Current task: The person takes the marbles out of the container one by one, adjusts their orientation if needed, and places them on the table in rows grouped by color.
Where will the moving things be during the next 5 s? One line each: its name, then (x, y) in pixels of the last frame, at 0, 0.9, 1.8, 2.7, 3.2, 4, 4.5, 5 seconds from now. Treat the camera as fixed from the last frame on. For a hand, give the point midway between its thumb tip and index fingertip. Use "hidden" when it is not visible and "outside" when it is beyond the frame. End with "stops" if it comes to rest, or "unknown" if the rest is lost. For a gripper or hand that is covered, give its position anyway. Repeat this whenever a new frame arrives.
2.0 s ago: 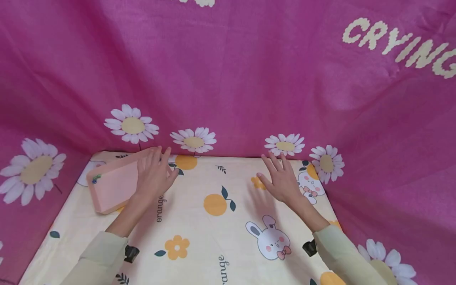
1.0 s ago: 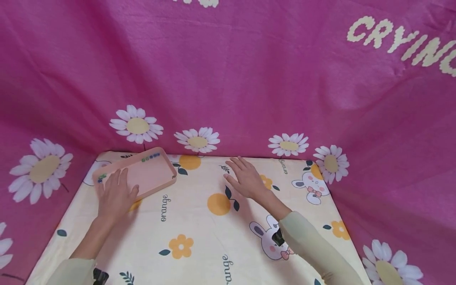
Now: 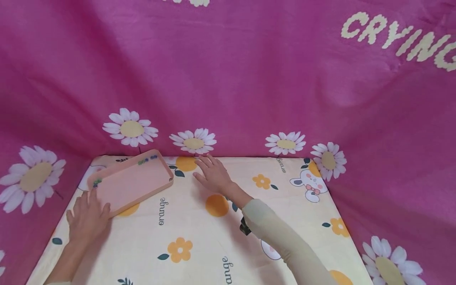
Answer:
pink plastic tray: (130, 182) (130, 182) (130, 182) (130, 184) (130, 184) (134, 184) (138, 184) (144, 183)
left hand: (109, 194) (105, 198) (104, 199) (104, 201) (103, 201) (105, 200) (108, 198) (115, 195)
right hand: (199, 166) (186, 170) (178, 171) (175, 172) (175, 172) (177, 172) (180, 171) (187, 171)

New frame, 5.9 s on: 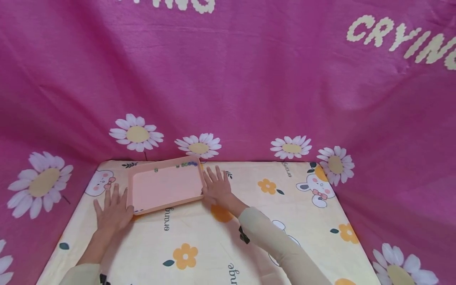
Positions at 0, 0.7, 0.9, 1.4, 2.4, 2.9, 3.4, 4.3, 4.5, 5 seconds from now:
pink plastic tray: (166, 185) (179, 183) (183, 183) (190, 183) (206, 185) (213, 189) (222, 193) (232, 197) stops
left hand: (136, 193) (150, 189) (153, 188) (160, 186) (176, 187) (184, 190) (192, 193) (202, 198) unknown
right hand: (207, 177) (221, 178) (224, 178) (230, 179) (245, 183) (252, 189) (260, 192) (270, 197) stops

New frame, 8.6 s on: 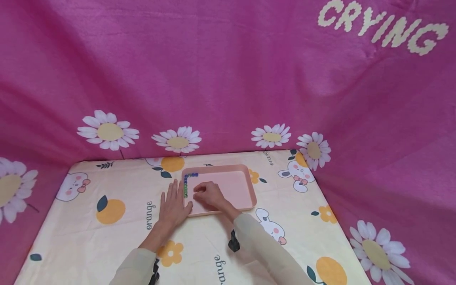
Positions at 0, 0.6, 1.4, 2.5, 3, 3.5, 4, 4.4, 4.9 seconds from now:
green glass marble: (185, 196) (185, 196) (186, 195) (195, 187) (203, 197) (202, 223) (199, 233) stops
right hand: (198, 191) (194, 193) (191, 194) (201, 186) (207, 196) (206, 223) (202, 230) stops

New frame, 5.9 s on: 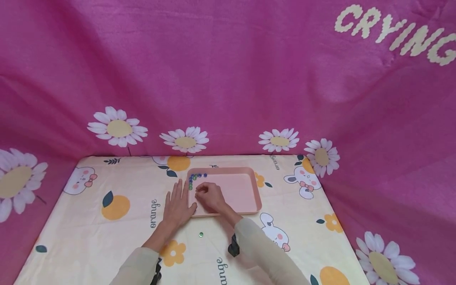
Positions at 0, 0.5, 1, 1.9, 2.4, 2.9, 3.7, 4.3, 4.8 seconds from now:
green glass marble: (191, 188) (191, 188) (191, 188) (199, 185) (206, 183) (211, 191) (214, 221) (214, 231) (213, 233)
right hand: (200, 190) (197, 186) (196, 186) (203, 183) (210, 181) (213, 189) (218, 220) (216, 228) (215, 230)

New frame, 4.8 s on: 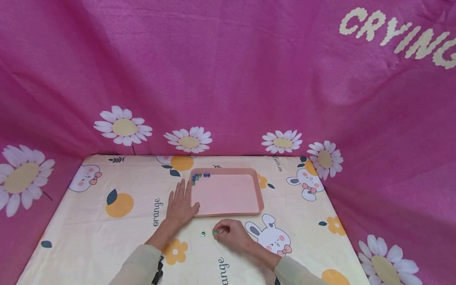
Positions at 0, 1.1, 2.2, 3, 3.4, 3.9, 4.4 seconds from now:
right hand: (217, 230) (218, 229) (213, 188) (203, 186) (201, 184) stops

